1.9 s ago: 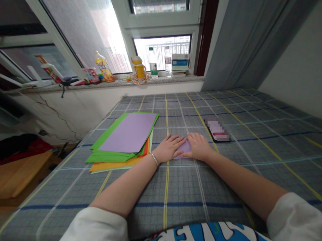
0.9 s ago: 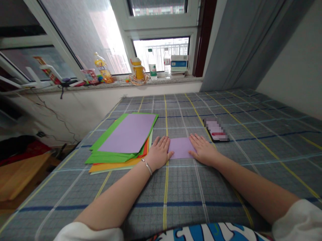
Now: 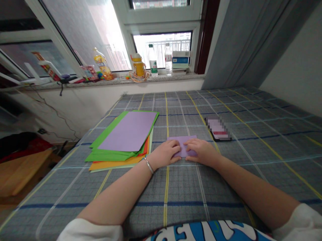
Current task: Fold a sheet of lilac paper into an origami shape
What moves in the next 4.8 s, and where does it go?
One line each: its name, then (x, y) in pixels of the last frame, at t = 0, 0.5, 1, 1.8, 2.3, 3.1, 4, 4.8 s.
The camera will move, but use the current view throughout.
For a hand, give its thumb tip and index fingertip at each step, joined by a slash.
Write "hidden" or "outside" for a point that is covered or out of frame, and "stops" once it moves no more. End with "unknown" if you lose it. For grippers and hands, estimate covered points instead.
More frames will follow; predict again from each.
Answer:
folded lilac paper sheet: (183, 146) (183, 142) (182, 141) stops
left hand: (180, 159)/(180, 153) (181, 158)/(181, 155) (182, 155)/(181, 154) (177, 148)/(175, 147) (173, 143)/(173, 142) (181, 152)/(179, 152) (174, 146)/(171, 147) (174, 145)/(173, 144)
right hand: (187, 158)/(187, 153) (187, 154)/(187, 154) (186, 152)/(188, 154) (191, 148)/(192, 149) (194, 145)/(192, 139) (186, 153)/(182, 149) (193, 147)/(186, 143) (194, 146)/(186, 142)

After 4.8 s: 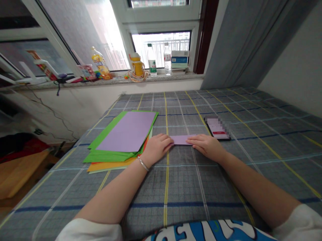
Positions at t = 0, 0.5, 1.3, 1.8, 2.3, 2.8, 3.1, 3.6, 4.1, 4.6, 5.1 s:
folded lilac paper sheet: (180, 140) (183, 144) (182, 142) (182, 138) (182, 137) (181, 141) (182, 137) (188, 139) (188, 147) (187, 149) (187, 146)
left hand: (173, 145)/(172, 144) (180, 153)/(180, 153) (174, 147)/(173, 148) (170, 142)/(169, 143) (168, 141)/(167, 142) (170, 143)/(169, 132) (170, 143)/(169, 132) (171, 143)/(175, 143) (180, 160)/(184, 155) (180, 163)/(182, 156) (178, 155)/(182, 150)
right hand: (193, 146)/(185, 142) (186, 151)/(187, 154) (188, 148)/(190, 149) (195, 141)/(197, 142) (197, 141)/(198, 142) (191, 151)/(188, 137) (193, 144)/(195, 125) (204, 135)/(199, 134) (201, 142)/(196, 142) (199, 148)/(191, 143) (195, 150)/(198, 145)

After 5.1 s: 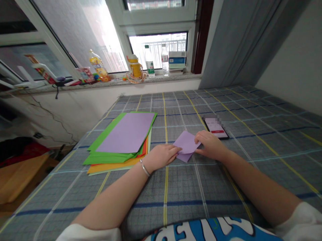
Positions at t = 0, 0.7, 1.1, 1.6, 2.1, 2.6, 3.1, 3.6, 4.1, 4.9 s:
folded lilac paper sheet: (186, 145) (184, 145) (185, 140) (182, 138) (182, 138) (182, 138) (182, 138) (182, 138) (182, 138) (181, 136)
left hand: (177, 155)/(181, 150) (172, 147)/(172, 146) (172, 144)/(172, 139) (171, 146)/(168, 133) (171, 150)/(173, 146) (174, 149)/(174, 144) (171, 150)/(172, 147) unknown
right hand: (194, 149)/(196, 144) (194, 148)/(192, 145) (192, 156)/(179, 152) (188, 152)/(185, 153) (187, 143)/(191, 147) (187, 141)/(190, 144) (187, 141)/(192, 144) (187, 141)/(192, 144) (190, 141)/(194, 144) (190, 141)/(193, 143)

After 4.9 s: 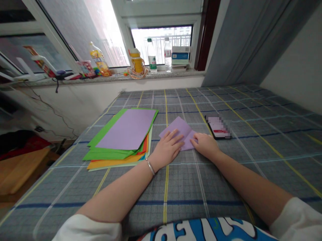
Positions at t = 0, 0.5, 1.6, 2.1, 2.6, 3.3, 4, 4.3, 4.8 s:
left hand: (178, 148)/(185, 143) (183, 147)/(187, 141) (182, 151)/(185, 139) (176, 152)/(183, 143) (186, 148)/(187, 141) (185, 151)/(188, 140) (185, 151)/(188, 140) (183, 151)/(187, 140) (176, 153)/(185, 148)
right hand: (191, 139)/(195, 142) (191, 140)/(193, 138) (187, 148)/(187, 138) (187, 149)/(187, 138) (187, 148)/(187, 138) (194, 148)/(197, 140) (203, 148)/(212, 147) (207, 148)/(213, 149) (209, 147)/(207, 147)

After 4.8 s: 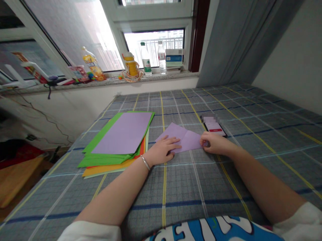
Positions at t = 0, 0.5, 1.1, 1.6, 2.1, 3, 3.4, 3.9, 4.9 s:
folded lilac paper sheet: (182, 138) (180, 136) (179, 136) (178, 135) (175, 135) (174, 134) (174, 135) (175, 134) (178, 135)
left hand: (173, 155)/(182, 149) (179, 153)/(182, 149) (183, 149)/(181, 150) (179, 148)/(177, 149) (174, 147)/(173, 147) (172, 145)/(170, 147) (174, 145)/(173, 148) (181, 147)/(178, 149) (169, 144)/(170, 145)
right hand: (205, 147)/(203, 146) (188, 149)/(186, 149) (185, 148)/(186, 149) (187, 147)/(189, 148) (190, 144)/(193, 145) (194, 141)/(196, 141) (190, 144)/(191, 143) (186, 147)/(188, 149) (196, 141)/(196, 142)

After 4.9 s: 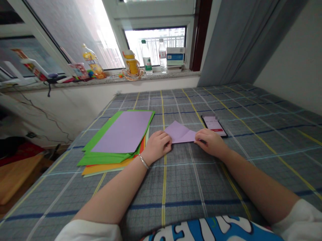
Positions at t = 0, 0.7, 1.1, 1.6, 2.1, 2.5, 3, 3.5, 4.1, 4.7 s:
folded lilac paper sheet: (178, 134) (176, 133) (176, 132) (174, 132) (175, 124) (175, 127) (179, 136) (181, 141) stops
left hand: (169, 143)/(170, 145) (173, 144)/(175, 140) (172, 143)/(174, 141) (168, 142)/(172, 138) (165, 133)/(169, 132) (165, 131)/(167, 127) (167, 135)/(161, 126) (169, 142)/(166, 132) (172, 143)/(171, 133) (172, 143)/(172, 134)
right hand: (196, 141)/(197, 142) (194, 143)/(196, 144) (195, 143)/(196, 144) (192, 145)/(194, 145) (194, 136)/(202, 118) (196, 131)/(191, 130) (192, 142)/(192, 136) (195, 143)/(195, 129) (201, 141)/(195, 144) (198, 146)/(194, 147)

